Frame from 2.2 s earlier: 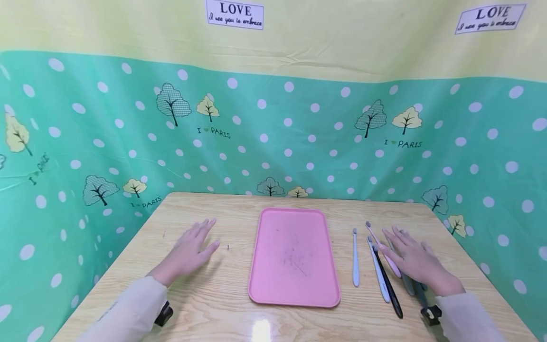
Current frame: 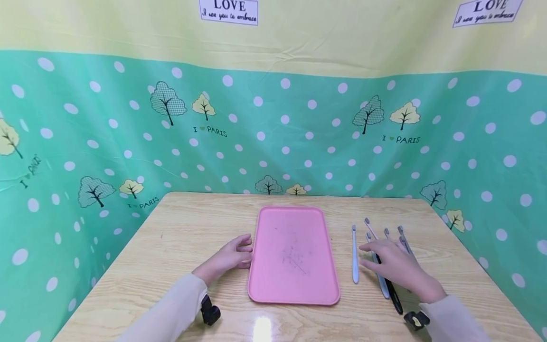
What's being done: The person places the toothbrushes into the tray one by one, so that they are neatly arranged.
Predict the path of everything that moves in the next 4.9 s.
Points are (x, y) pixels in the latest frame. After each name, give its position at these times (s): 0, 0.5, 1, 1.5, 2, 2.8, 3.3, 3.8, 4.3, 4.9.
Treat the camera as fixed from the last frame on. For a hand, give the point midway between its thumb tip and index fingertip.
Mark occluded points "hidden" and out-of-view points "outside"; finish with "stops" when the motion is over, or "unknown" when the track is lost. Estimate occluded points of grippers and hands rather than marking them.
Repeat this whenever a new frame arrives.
light blue toothbrush: (355, 255) (355, 255) (354, 254) (352, 253) (349, 252) (312, 246) (290, 251) (274, 250) (267, 247) (262, 248)
right hand: (358, 257) (354, 263) (353, 264) (351, 263) (350, 263) (311, 257) (288, 263) (270, 261) (261, 259) (257, 257)

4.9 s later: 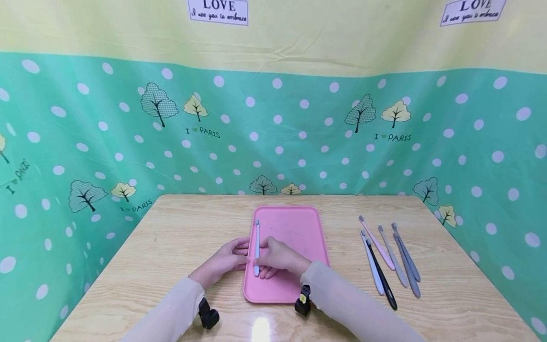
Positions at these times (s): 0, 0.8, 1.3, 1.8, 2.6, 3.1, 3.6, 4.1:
right hand: (252, 258) (252, 255) (254, 257) (271, 258) (311, 260) (335, 258) (360, 263) (372, 274)

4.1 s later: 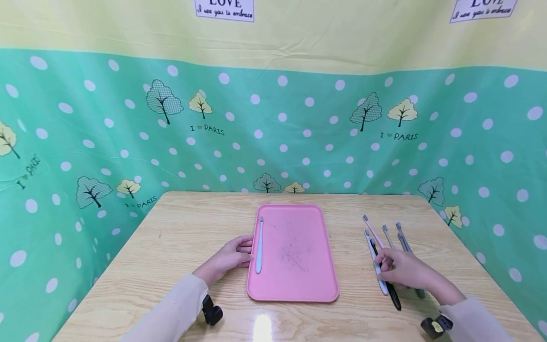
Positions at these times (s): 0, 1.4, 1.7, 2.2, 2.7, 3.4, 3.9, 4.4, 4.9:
light blue toothbrush: (376, 263) (363, 254) (355, 252) (341, 248) (327, 246) (303, 246) (291, 245) (279, 246) (273, 245)
right hand: (376, 274) (367, 271) (360, 269) (345, 264) (329, 261) (305, 262) (292, 261) (278, 262) (271, 262)

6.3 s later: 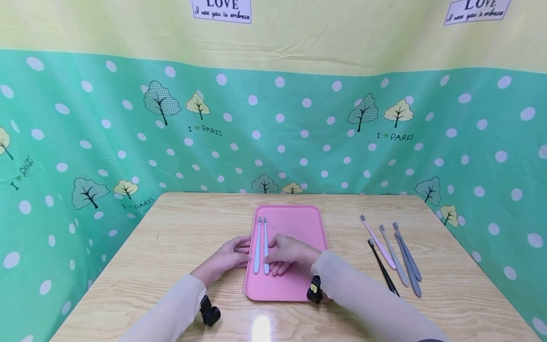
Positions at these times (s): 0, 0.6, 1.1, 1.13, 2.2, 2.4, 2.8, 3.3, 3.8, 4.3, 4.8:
right hand: (262, 258) (262, 257) (262, 257) (262, 257) (269, 254) (273, 251) (286, 250) (303, 252) (330, 260) (364, 267) (386, 282)

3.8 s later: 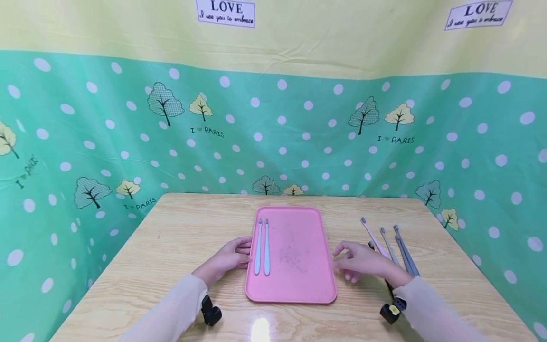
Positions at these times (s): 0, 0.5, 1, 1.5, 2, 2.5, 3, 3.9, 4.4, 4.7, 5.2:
black toothbrush: (388, 278) (388, 278) (388, 278) (388, 278) (386, 277) (382, 276) (382, 275) (353, 261) (327, 253) (313, 252) (295, 253)
right hand: (331, 262) (364, 268) (387, 284) (393, 292) (391, 293) (388, 295) (385, 293) (354, 278) (328, 269) (315, 269) (296, 269)

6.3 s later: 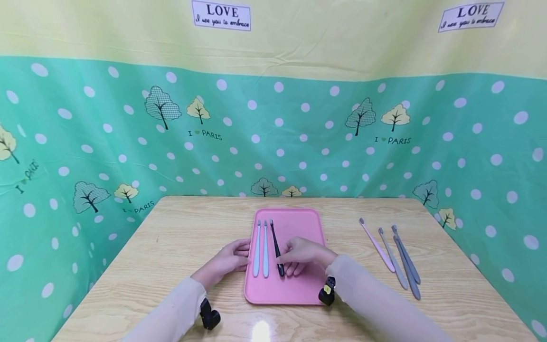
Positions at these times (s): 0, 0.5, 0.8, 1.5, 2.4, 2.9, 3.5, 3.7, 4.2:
right hand: (276, 265) (275, 262) (275, 262) (271, 261) (280, 258) (291, 255) (308, 258) (316, 256) (335, 250)

